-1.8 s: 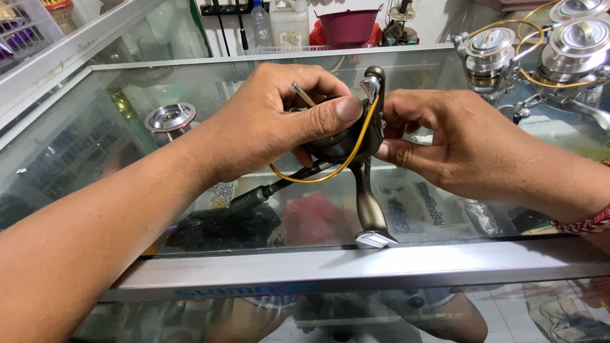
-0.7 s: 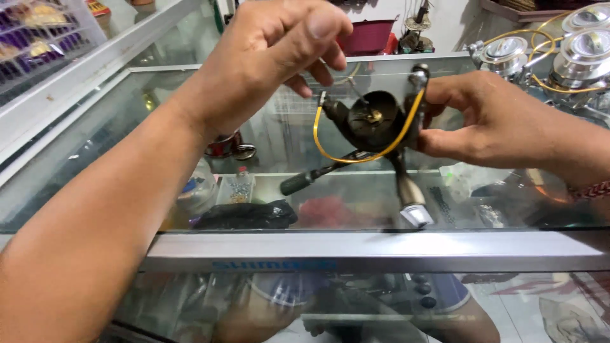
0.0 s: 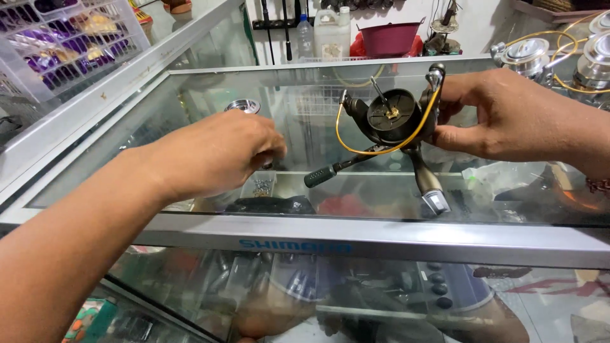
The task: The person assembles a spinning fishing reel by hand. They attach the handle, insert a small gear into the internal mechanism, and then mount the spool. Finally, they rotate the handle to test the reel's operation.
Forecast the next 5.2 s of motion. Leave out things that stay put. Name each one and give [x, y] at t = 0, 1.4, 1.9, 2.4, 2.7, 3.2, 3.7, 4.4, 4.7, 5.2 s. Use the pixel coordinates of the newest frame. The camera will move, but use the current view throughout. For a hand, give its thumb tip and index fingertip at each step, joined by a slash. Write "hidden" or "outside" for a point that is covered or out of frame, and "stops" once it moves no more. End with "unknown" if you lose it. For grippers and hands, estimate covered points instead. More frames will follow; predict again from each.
small silver gear: hidden hidden hidden hidden hidden [337, 76] [361, 72] [362, 76] [363, 76] [370, 80]
left hand: [261, 154]/[258, 168] [265, 164]/[264, 168] [276, 163]/[270, 168] [279, 159]/[283, 165] [279, 153]/[283, 160] [331, 77]/[342, 68] [357, 73]/[366, 65] [361, 71]/[369, 71] [366, 65]/[366, 75] [370, 70]/[370, 84]
right hand: [431, 135]/[422, 130] [429, 137]/[418, 131] [429, 137]/[413, 132] [430, 137]/[417, 132] [429, 138]/[418, 132] [426, 141]/[417, 134] [423, 142]/[415, 134] [425, 140]/[409, 130] [426, 141]/[416, 132] [421, 140]/[410, 132]

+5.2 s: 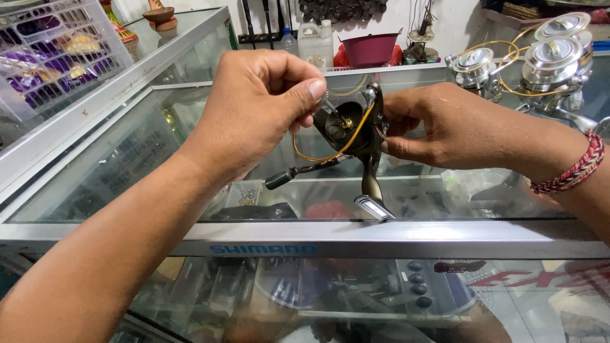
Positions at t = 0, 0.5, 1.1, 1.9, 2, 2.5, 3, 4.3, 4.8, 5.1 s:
left hand: [324, 85]/[323, 98] [313, 83]/[322, 80] [311, 90]/[322, 85] [313, 94]/[317, 88] [314, 95]/[317, 89] [319, 98]/[316, 90] [317, 100]/[320, 82] [324, 98]/[316, 91] [330, 93]/[312, 98] [325, 98]/[317, 95]

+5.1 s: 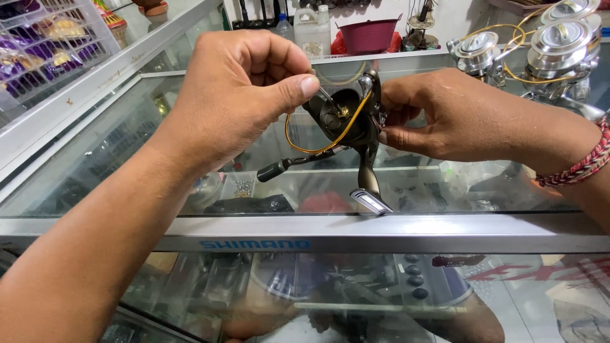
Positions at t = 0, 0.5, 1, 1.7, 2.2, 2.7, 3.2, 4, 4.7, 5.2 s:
small silver gear: [314, 74] [325, 89] [331, 99] [341, 97] [338, 96] [335, 96] stops
small red washer: hidden hidden hidden [238, 167] [246, 149] [258, 126] [274, 94] [309, 72] [312, 78] [314, 79]
left hand: [319, 84]/[311, 80] [330, 101]/[327, 93] [310, 115]/[312, 69] [225, 159]/[234, 171] [232, 166]/[225, 179] [230, 163]/[227, 174] [269, 97]/[277, 92] [308, 76]/[310, 70] [312, 79]/[311, 73] [313, 76]/[310, 74]
right hand: [383, 138]/[375, 130] [383, 138]/[381, 130] [383, 139]/[381, 131] [391, 138]/[389, 127] [387, 139]/[377, 126] [385, 142]/[377, 131] [387, 140]/[374, 131] [381, 141]/[369, 127] stops

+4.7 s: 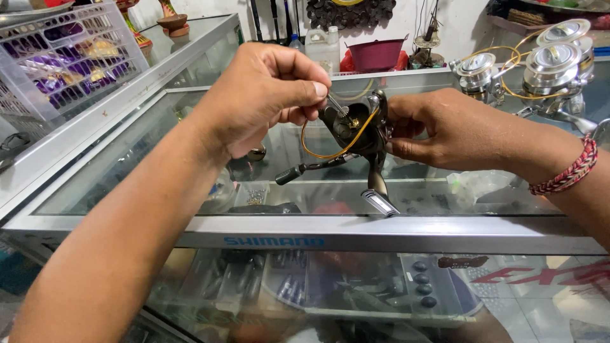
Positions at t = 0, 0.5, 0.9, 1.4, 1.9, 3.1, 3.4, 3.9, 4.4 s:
small silver gear: [343, 111] [344, 112] [345, 112] [349, 109] [351, 107] [355, 108] [356, 109] [350, 111] [347, 111]
small red washer: [327, 94] [329, 95] [330, 94] [335, 98] [339, 98] [342, 94] [345, 107] [341, 111] [338, 111]
left hand: [326, 95]/[326, 90] [328, 92]/[326, 91] [324, 94]/[325, 93] [333, 94]/[330, 93] [336, 94]/[338, 92] [340, 95]/[342, 94] [346, 108]/[342, 106] [343, 116]/[341, 114] [337, 112]/[339, 107]
right hand: [389, 149]/[379, 139] [387, 149]/[378, 138] [392, 148]/[375, 138] [392, 142]/[398, 134] [387, 132]/[385, 128] [393, 141]/[386, 129] [391, 143]/[383, 127] [390, 144]/[381, 132] [383, 146]/[385, 135]

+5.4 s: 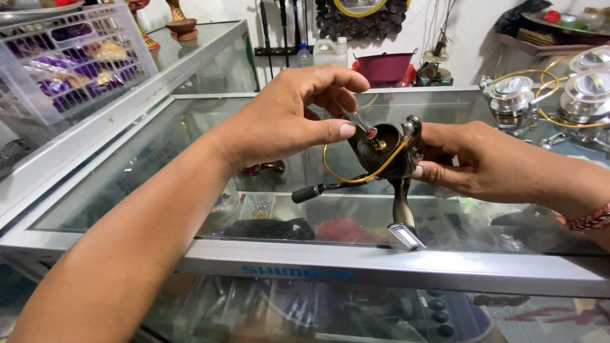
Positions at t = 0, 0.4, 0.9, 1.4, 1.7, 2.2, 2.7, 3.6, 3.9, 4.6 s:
dark spinning reel with gold bail: [385, 153] [385, 156] [384, 154] [385, 154] [390, 155] [391, 163] [384, 156] [394, 161] [391, 169] [393, 171]
small silver gear: [372, 132] [371, 135] [369, 133] [372, 133] [380, 138] [381, 151] [371, 140] hidden hidden hidden
small red washer: [372, 131] [371, 134] [369, 132] [372, 132] [379, 137] [381, 150] [371, 139] hidden hidden hidden
red and silver spool: [250, 170] [250, 170] [250, 170] [250, 170] [255, 140] [256, 130] [295, 91] [437, 116] [404, 110] [378, 110]
left hand: [350, 131]/[367, 93] [279, 171]/[287, 160] [260, 167]/[280, 173] [277, 165]/[284, 144] [280, 160]/[271, 134] [269, 144]/[263, 132] [275, 64]/[294, 82] [411, 82]/[391, 95] [385, 58]/[375, 106] [373, 56]/[369, 98]
right hand: [413, 172]/[396, 160] [416, 170]/[408, 165] [415, 171]/[409, 166] [417, 176]/[404, 164] [423, 188]/[416, 177] [424, 198]/[405, 176] [412, 190]/[402, 165] [418, 194]/[457, 183] [419, 200]/[451, 195] [396, 213]/[396, 146]

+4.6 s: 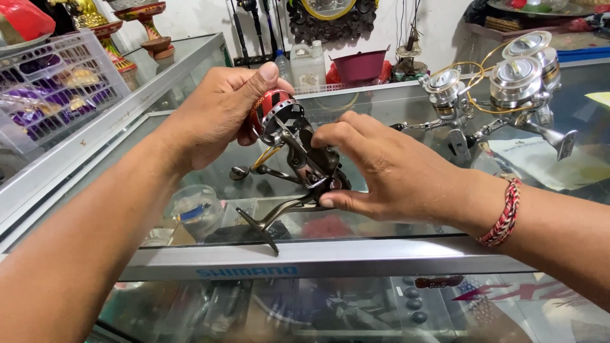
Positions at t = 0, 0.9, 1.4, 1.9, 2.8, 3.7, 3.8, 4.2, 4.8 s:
dark spinning reel with gold bail: [315, 167] [315, 158] [305, 161] [306, 160] [321, 147] [216, 138] [216, 138] [216, 138] [232, 149]
red and silver spool: [274, 114] [295, 115] [284, 128] [293, 124] [317, 113] [291, 113] [291, 113] [291, 113] [297, 122]
black drag knob: [238, 172] [238, 172] [238, 172] [238, 172] [238, 172] [247, 126] [248, 119] [256, 81] [292, 85]
left hand: [277, 66]/[293, 102] [308, 86]/[290, 112] [268, 100]/[278, 124] [220, 157]/[231, 146] outside [238, 114]/[247, 107] [241, 120]/[249, 111] [257, 132]/[276, 98] [311, 159]/[323, 116]
right hand: [324, 205]/[315, 144] [331, 187]/[327, 130] [340, 178]/[321, 121] [342, 183]/[306, 122] [359, 144]/[330, 108] [234, 178]/[244, 176] [245, 174]/[251, 179] [253, 95]/[224, 85] [282, 94]/[281, 69]

